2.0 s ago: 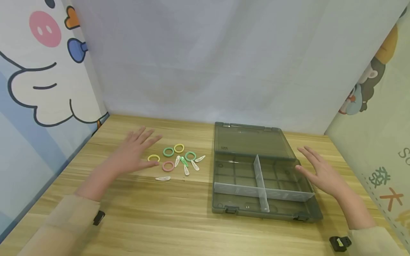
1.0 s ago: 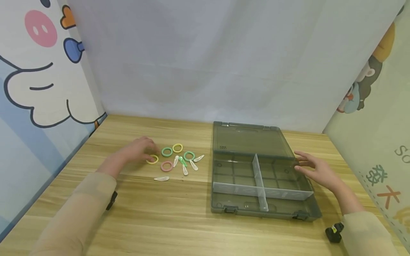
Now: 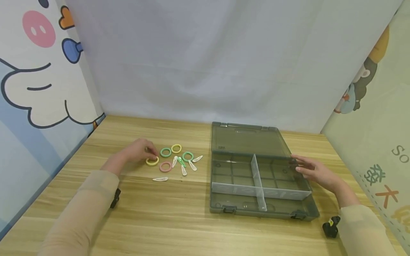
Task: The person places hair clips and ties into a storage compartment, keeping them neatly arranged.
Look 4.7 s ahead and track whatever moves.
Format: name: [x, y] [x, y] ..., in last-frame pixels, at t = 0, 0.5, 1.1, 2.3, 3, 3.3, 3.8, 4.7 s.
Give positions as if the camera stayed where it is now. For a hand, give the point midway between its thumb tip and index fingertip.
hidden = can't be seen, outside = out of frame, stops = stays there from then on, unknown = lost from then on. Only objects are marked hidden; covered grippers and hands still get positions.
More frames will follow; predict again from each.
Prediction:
yellow hair tie: [152, 161] [159, 154] [172, 147] [213, 132] [241, 138] [250, 143] [263, 154] [270, 181]
left hand: [158, 156] [164, 150] [175, 143] [215, 129] [241, 136] [251, 140] [263, 150] [270, 178]

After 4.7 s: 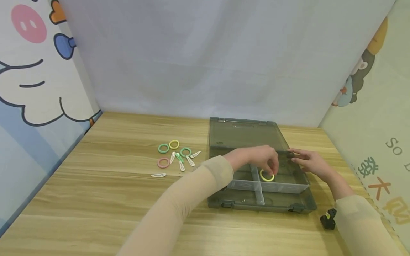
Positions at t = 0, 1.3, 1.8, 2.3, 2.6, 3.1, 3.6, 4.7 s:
left hand: [267, 173] [267, 175] [267, 167] [259, 157] [249, 152] [222, 148] [193, 141] [166, 156]

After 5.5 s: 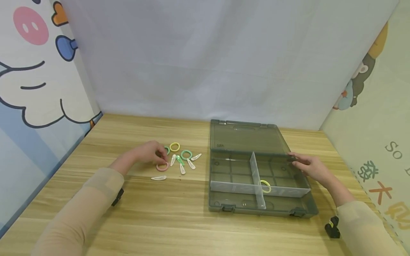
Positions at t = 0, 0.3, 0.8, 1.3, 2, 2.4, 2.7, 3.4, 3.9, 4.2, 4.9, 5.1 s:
pink hair tie: [162, 166] [162, 166] [169, 161] [180, 150] [204, 138] [220, 132] [232, 131] [262, 139] [277, 156] [281, 166] [279, 179] [279, 183]
left hand: [166, 161] [167, 160] [173, 155] [184, 146] [205, 135] [220, 131] [231, 129] [258, 135] [274, 151] [278, 159] [278, 174] [278, 178]

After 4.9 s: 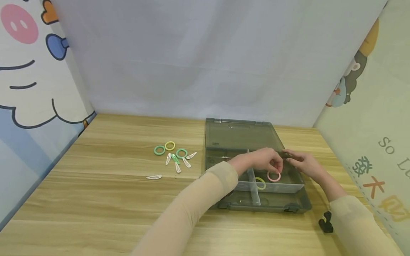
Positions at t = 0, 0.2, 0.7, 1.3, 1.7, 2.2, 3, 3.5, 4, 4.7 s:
pink hair tie: [274, 176] [274, 179] [273, 184] stops
left hand: [272, 171] [272, 174] [271, 179] [270, 172] [269, 167] [257, 164] [227, 156] [203, 148] [181, 140] [164, 140]

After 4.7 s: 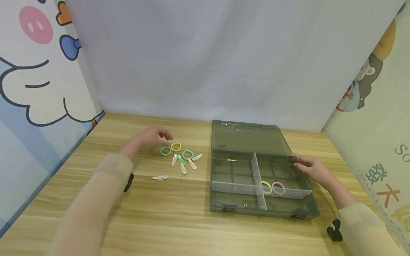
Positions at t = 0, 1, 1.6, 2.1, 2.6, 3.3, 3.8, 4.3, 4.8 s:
green hair tie: [165, 151] [166, 152] [168, 152] [177, 150] [189, 148] [219, 143] [251, 145] [279, 158] [291, 170]
left hand: [171, 141] [168, 148] [171, 148] [178, 145] [190, 144] [220, 139] [250, 143] [276, 153] [289, 164]

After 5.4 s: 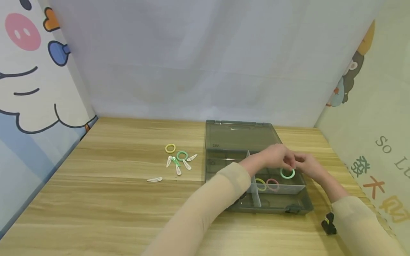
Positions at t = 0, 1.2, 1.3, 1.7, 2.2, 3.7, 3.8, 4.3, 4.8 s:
green hair tie: [288, 173] [287, 186] stops
left hand: [286, 167] [283, 174] [282, 172] [279, 164] [266, 156] [193, 134] [188, 134] [175, 137] [170, 142]

